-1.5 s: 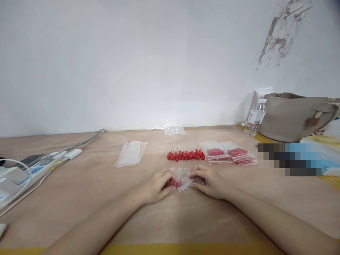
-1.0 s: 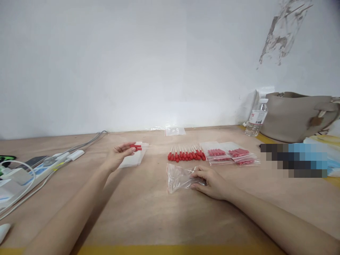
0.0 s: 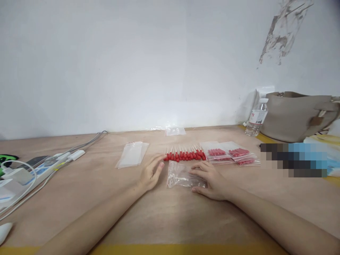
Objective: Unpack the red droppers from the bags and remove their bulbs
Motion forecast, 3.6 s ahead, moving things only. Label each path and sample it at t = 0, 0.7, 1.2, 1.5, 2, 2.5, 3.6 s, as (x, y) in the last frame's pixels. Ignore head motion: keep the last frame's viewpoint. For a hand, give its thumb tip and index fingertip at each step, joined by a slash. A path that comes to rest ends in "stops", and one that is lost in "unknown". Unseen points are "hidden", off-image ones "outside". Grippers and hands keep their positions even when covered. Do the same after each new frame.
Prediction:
clear zip bag: (183, 176) (183, 179) (181, 180) (171, 179) (133, 151) stops
clear zip bag: (216, 151) (216, 151) (215, 151) (214, 150) (227, 144) (181, 177) (173, 189)
left hand: (163, 164)/(168, 156) (171, 181)/(175, 175) (172, 190)/(171, 170) (162, 173)/(164, 165) (133, 160)/(126, 157) (163, 174)/(169, 161) (179, 178)/(186, 173)
right hand: (195, 190)/(188, 173) (205, 203)/(191, 190) (224, 159)/(213, 152) (223, 157)/(217, 158) (236, 142)/(238, 141) (199, 170)/(198, 171) (182, 179)/(188, 183)

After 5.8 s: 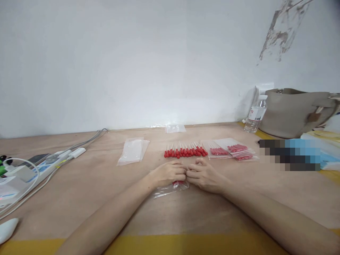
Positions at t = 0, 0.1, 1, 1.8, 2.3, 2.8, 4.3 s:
clear zip bag: (172, 186) (172, 186) (174, 177) (175, 177) (170, 175) stops
bunch of red-bulb droppers: hidden hidden (179, 173) (182, 170) (196, 154) (179, 148) (186, 150)
bunch of red-bulb droppers: hidden hidden (178, 181) (177, 180) (172, 178) stops
left hand: (186, 178)/(183, 183) (184, 177)/(182, 182) (173, 186)/(173, 163) (173, 185)/(172, 170) (168, 184)/(169, 170) stops

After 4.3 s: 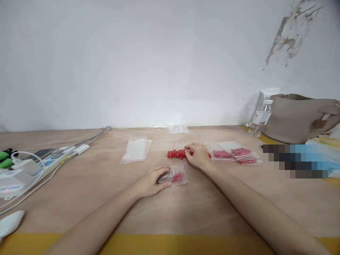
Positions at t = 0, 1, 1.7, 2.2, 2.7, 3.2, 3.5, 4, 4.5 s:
clear zip bag: (173, 176) (172, 181) (172, 177) (169, 176) (163, 181) (161, 181) (156, 185) (135, 154) (135, 152)
clear zip bag: (221, 152) (221, 152) (221, 152) (221, 152) (221, 152) (221, 152) (221, 152) (223, 152) (234, 142)
bunch of red-bulb droppers: (174, 178) (179, 179) (190, 169) (207, 148) (196, 147) (199, 150) (199, 150) hidden hidden
left hand: (171, 184)/(173, 171) (171, 193)/(175, 171) (167, 185)/(171, 169) (173, 187)/(180, 175) (167, 174)/(166, 168) (158, 171)/(156, 168) (155, 175)/(154, 172) (128, 151)/(127, 149) (143, 157)/(141, 151)
right hand: (187, 150)/(184, 148) (186, 183)/(184, 180) (194, 162)/(193, 162) (213, 141)/(209, 138) (196, 148)/(191, 146) (195, 150)/(194, 148) (219, 146)/(220, 144) (229, 159)/(225, 159) (241, 137)/(241, 139)

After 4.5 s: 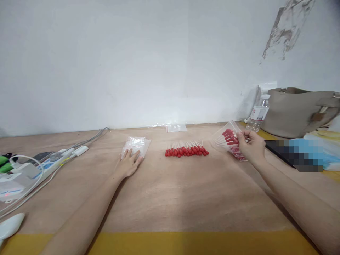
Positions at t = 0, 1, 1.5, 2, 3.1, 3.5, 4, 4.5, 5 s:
clear zip bag: (227, 139) (184, 178) (189, 184) (192, 192) (187, 177) (186, 177) (185, 181) (186, 180) (183, 177)
bunch of red-bulb droppers: hidden hidden hidden hidden (181, 173) (181, 173) (176, 176) (176, 175) (171, 170)
left hand: (141, 157)/(139, 151) (179, 174)/(177, 171) (181, 178)/(179, 175) (177, 171)/(174, 177) (167, 173)/(175, 173) (176, 167)/(180, 174) (180, 189)/(180, 178) (178, 179)/(182, 176) (171, 169)/(173, 167)
right hand: (238, 133)/(238, 135) (178, 169)/(175, 160) (177, 171)/(174, 173) (178, 171)/(175, 173) (193, 182)/(192, 173) (194, 179)/(191, 172) (192, 180)/(188, 171) stops

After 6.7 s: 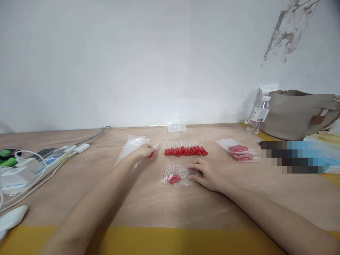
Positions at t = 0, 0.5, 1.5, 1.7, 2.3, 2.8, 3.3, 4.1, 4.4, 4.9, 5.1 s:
clear zip bag: (178, 175) (178, 175) (181, 175) (181, 176) (179, 173) (179, 174) (179, 175) (183, 176) (183, 177) (172, 176) (141, 140)
bunch of red-bulb droppers: (153, 152) (163, 150) stops
bunch of red-bulb droppers: (177, 179) (178, 179) (178, 180) (175, 179) (156, 159) (161, 146) (161, 149) stops
left hand: (157, 151)/(153, 155) (167, 145)/(164, 149) (173, 179)/(178, 174) (175, 189)/(181, 178) (151, 158)/(153, 156) (160, 144)/(167, 141) (164, 152)/(171, 147) (169, 186)/(175, 169) (170, 171)/(171, 169) (162, 174)/(158, 172) (136, 146)/(132, 145)
right hand: (191, 177)/(188, 169) (191, 177)/(188, 169) (191, 174)/(190, 171) (190, 173)/(192, 172) (191, 174)/(191, 170) (192, 174)/(191, 170) (191, 175)/(191, 170) (195, 178)/(192, 166) (198, 172)/(198, 170) (232, 152)/(233, 151) (241, 139)/(240, 140)

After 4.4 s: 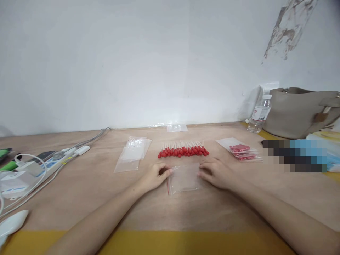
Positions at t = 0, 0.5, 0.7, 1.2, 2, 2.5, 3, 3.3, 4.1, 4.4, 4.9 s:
clear zip bag: (184, 178) (174, 177) (142, 141) (134, 150) stops
clear zip bag: (236, 147) (232, 146) (234, 146) (192, 175) (173, 186) (173, 188) (173, 190) (171, 190) (176, 178) (178, 178) (179, 180)
left hand: (171, 172)/(172, 170) (164, 176)/(159, 173) (136, 147)/(133, 147) (146, 152)/(145, 149) (175, 187)/(181, 173) (186, 178)/(187, 178) (185, 177)/(184, 179) (183, 175)/(183, 177) (177, 188)/(180, 167) (179, 186)/(181, 168) (178, 185)/(181, 171)
right hand: (199, 172)/(200, 171) (233, 151)/(234, 151) (243, 139)/(241, 140) (202, 157)/(201, 162) (186, 182)/(193, 170) (183, 183)/(190, 170) (189, 177)/(189, 167) (188, 175)/(189, 167) (185, 178)/(184, 177) (185, 181)/(185, 171) (187, 175)/(186, 177)

